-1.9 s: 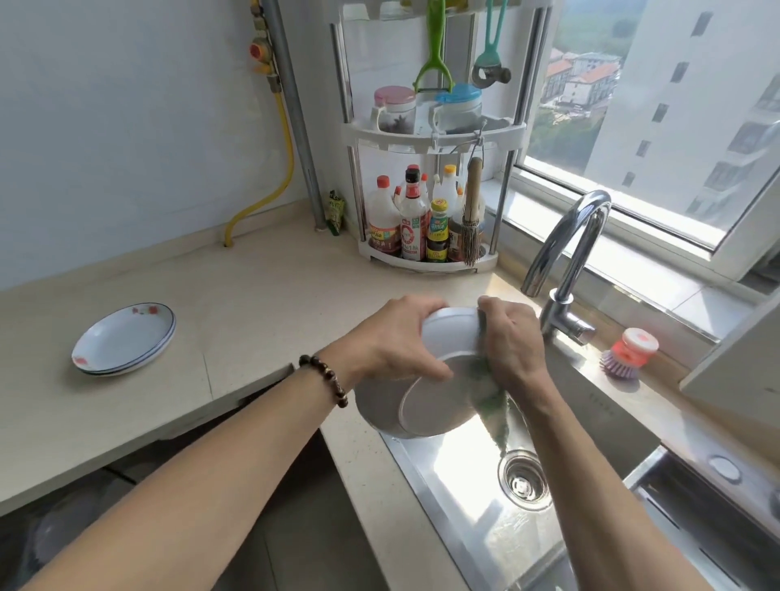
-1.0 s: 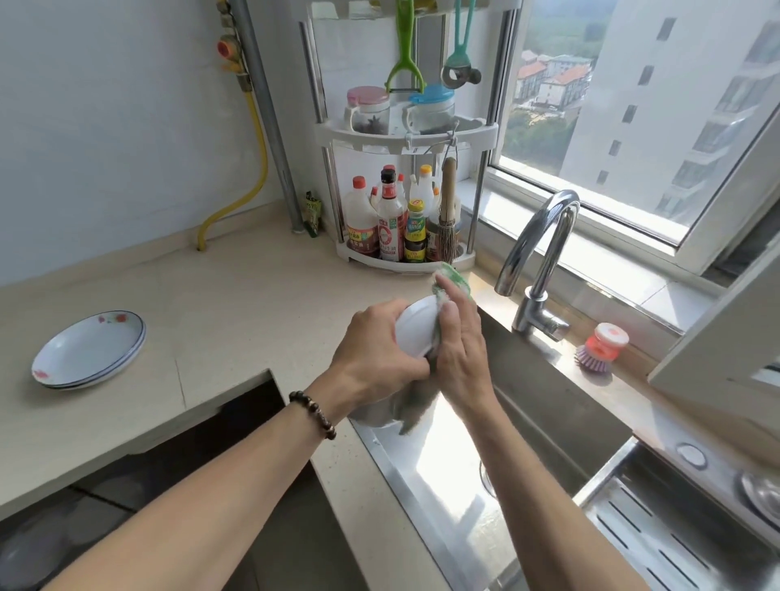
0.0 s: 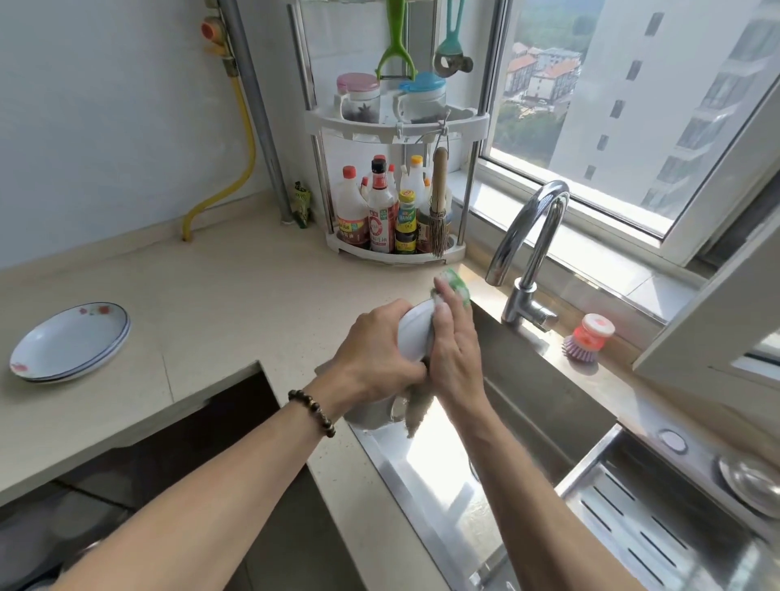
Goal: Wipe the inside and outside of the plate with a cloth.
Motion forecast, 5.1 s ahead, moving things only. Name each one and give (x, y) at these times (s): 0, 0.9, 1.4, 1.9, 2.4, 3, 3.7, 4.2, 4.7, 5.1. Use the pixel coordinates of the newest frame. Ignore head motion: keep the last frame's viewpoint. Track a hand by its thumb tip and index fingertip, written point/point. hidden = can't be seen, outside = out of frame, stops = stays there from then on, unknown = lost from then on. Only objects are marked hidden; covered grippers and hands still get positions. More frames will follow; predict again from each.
white plate with blue rim and blue flowers: (396, 366) (391, 382) (381, 369) (409, 363) (386, 356) (384, 348) (377, 356) (345, 316) (332, 325) (303, 381)
green and white cloth: (435, 351) (461, 381) (421, 344) (457, 393) (419, 272) (420, 358) (409, 351) (394, 312) (366, 372) (317, 350)
left hand: (432, 368)/(423, 325) (422, 380)/(427, 341) (421, 374)/(416, 329) (423, 383)/(422, 324) (425, 360)/(418, 309) (417, 352)/(405, 303) (398, 332)/(381, 298) (360, 299)/(332, 289) (337, 317)/(311, 298) (319, 368)/(309, 327)
right hand: (438, 299)/(425, 274) (427, 292)/(435, 327) (423, 291)/(399, 279) (465, 305)/(450, 334) (409, 275)/(390, 273) (431, 267)/(409, 261) (400, 308)/(389, 265) (373, 323)/(364, 290) (386, 324)/(388, 289) (314, 296)/(288, 281)

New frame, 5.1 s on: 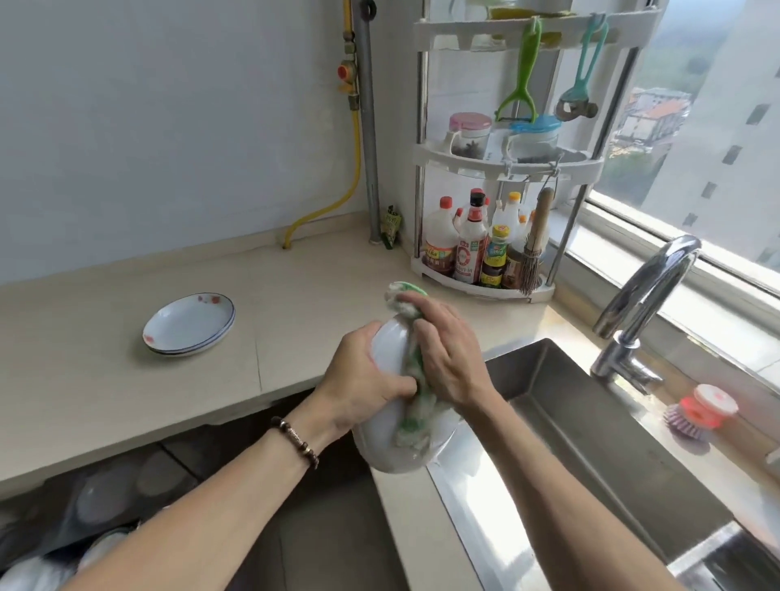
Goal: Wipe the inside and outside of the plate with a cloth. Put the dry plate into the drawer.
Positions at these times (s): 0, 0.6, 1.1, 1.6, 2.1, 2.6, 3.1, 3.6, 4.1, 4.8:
white plate with blue rim and blue flowers: (400, 400) (269, 420) (18, 531) outside outside outside outside outside outside outside
green and white cloth: (414, 372) (324, 413) (132, 538) outside outside outside outside outside outside (96, 513)
left hand: (418, 390)/(410, 348) (272, 429)/(265, 395) outside outside outside outside outside outside outside outside
right hand: (421, 319)/(395, 301) (336, 346)/(311, 354) (121, 502)/(112, 499) (53, 587)/outside outside outside outside outside outside (70, 442)/(107, 459)

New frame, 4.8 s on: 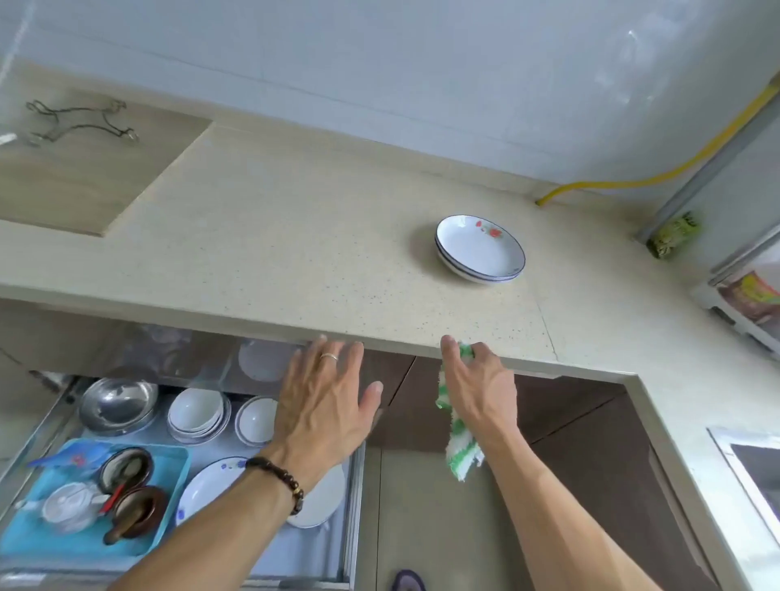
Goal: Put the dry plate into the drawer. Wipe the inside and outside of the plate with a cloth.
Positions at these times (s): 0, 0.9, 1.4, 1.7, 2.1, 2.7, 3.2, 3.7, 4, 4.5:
white plate with red flowers: (480, 246) (479, 251) (498, 244) (566, 252) (733, 342) outside outside outside outside outside
green and white cloth: (458, 420) (530, 309) (537, 302) (600, 331) (767, 453) outside outside outside outside outside
left hand: (376, 377)/(350, 352) (457, 257)/(448, 256) (465, 250)/(465, 248) (529, 248)/(517, 249) (684, 324)/(673, 314) outside outside outside outside outside
right hand: (456, 334)/(460, 364) (508, 268)/(514, 269) (534, 271)/(530, 267) (612, 287)/(605, 285) outside outside outside outside outside outside

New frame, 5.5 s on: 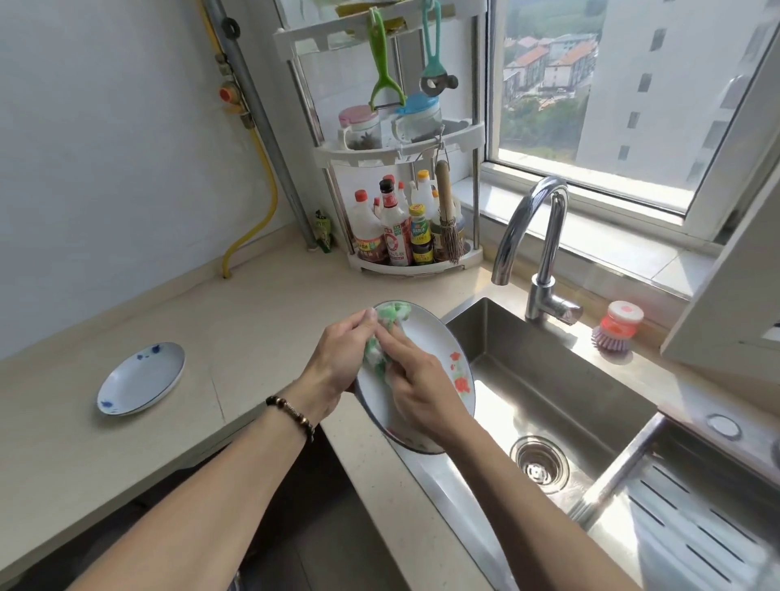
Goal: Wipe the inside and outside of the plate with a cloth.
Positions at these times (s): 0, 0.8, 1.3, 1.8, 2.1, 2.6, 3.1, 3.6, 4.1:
white plate with red flowers: (413, 377) (396, 349) (387, 350) (378, 361) (374, 358) (370, 363) (372, 363) (365, 364) (382, 356)
green and white cloth: (384, 333) (377, 375) (391, 379) (377, 386) (395, 387) (403, 389) (374, 385) (394, 390) (405, 391)
left hand: (370, 310)/(395, 322) (348, 300)/(361, 330) (332, 302)/(353, 317) (326, 314)/(344, 325) (330, 313)/(341, 329) (335, 343)/(327, 309) (335, 351)/(341, 321) (322, 345)/(337, 332) (344, 337)/(345, 329)
right hand: (391, 364)/(366, 316) (391, 418)/(347, 377) (429, 416)/(382, 361) (413, 435)/(374, 397) (416, 422)/(398, 397) (434, 428)/(394, 368) (400, 441)/(370, 366) (432, 423)/(381, 378) (420, 421)/(404, 405)

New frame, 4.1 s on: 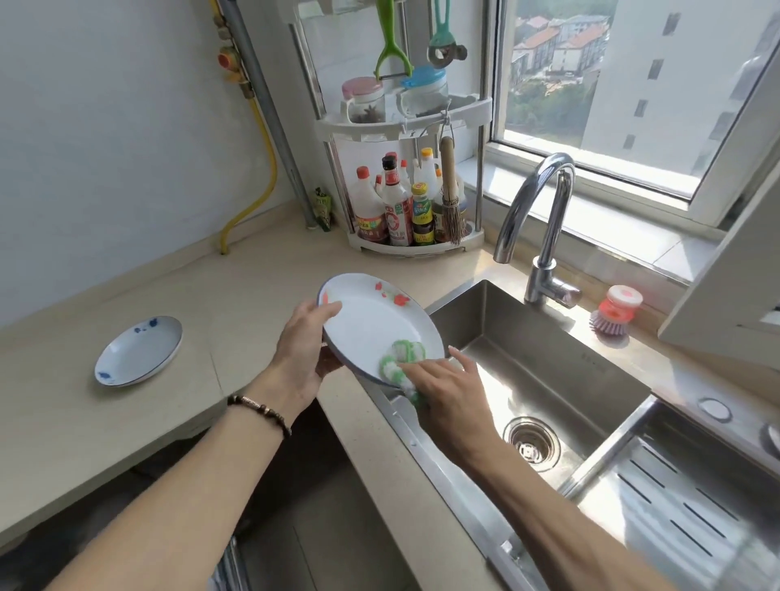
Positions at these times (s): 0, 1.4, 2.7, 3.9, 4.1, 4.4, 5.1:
white plate with red flowers: (380, 330) (364, 333) (372, 368) (388, 372) (384, 384) (396, 380) (373, 366)
green and white cloth: (402, 366) (391, 358) (400, 329) (425, 363) (451, 313) (432, 347) (409, 359)
left hand: (343, 310)/(344, 303) (316, 303)/(326, 295) (323, 317)/(346, 315) (366, 406)/(379, 392) (391, 390)/(384, 359) (420, 378)/(404, 343) (405, 368)/(387, 327)
right hand: (416, 396)/(401, 379) (409, 394)/(386, 357) (437, 361)/(390, 326) (421, 374)/(409, 359) (440, 321)/(431, 301) (436, 289)/(410, 287) (414, 291)/(389, 294)

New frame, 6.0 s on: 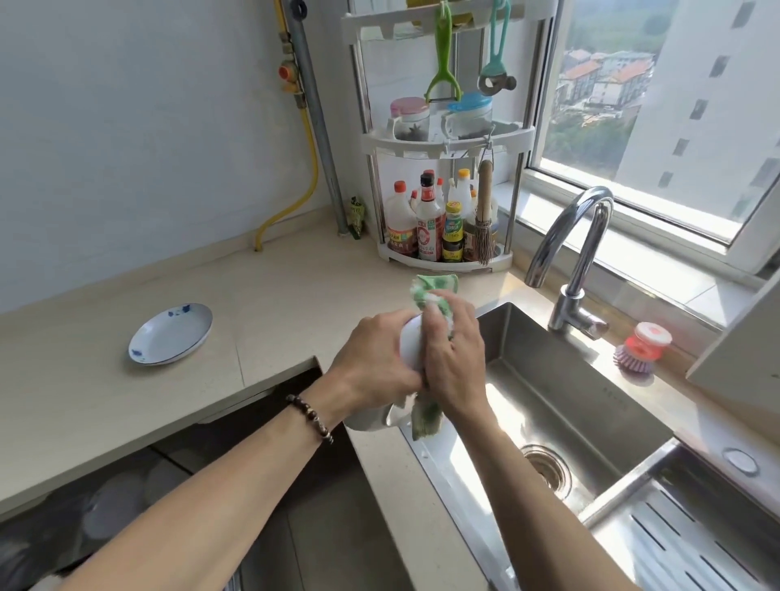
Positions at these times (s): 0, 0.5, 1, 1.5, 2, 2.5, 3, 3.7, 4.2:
white plate with red flowers: (396, 372) (400, 360) (416, 354) (409, 363) (391, 355) (386, 387) (386, 375) (403, 376) (407, 366)
green and white cloth: (429, 347) (437, 362) (468, 387) (447, 373) (421, 352) (453, 393) (424, 348) (456, 397) (449, 382)
left hand: (428, 378)/(426, 338) (429, 367)/(421, 325) (424, 370)/(425, 317) (429, 377)/(433, 327) (421, 363)/(419, 323) (414, 386)/(416, 344) (419, 383)/(414, 346) (424, 392)/(422, 343) (430, 371)/(424, 328)
right hand: (430, 304)/(418, 300) (452, 293)/(428, 289) (476, 303)/(461, 324) (470, 295)/(436, 297) (437, 289)/(415, 280) (427, 302)/(430, 337) (424, 304)/(402, 298) (455, 303)/(447, 332) (463, 295)/(434, 298)

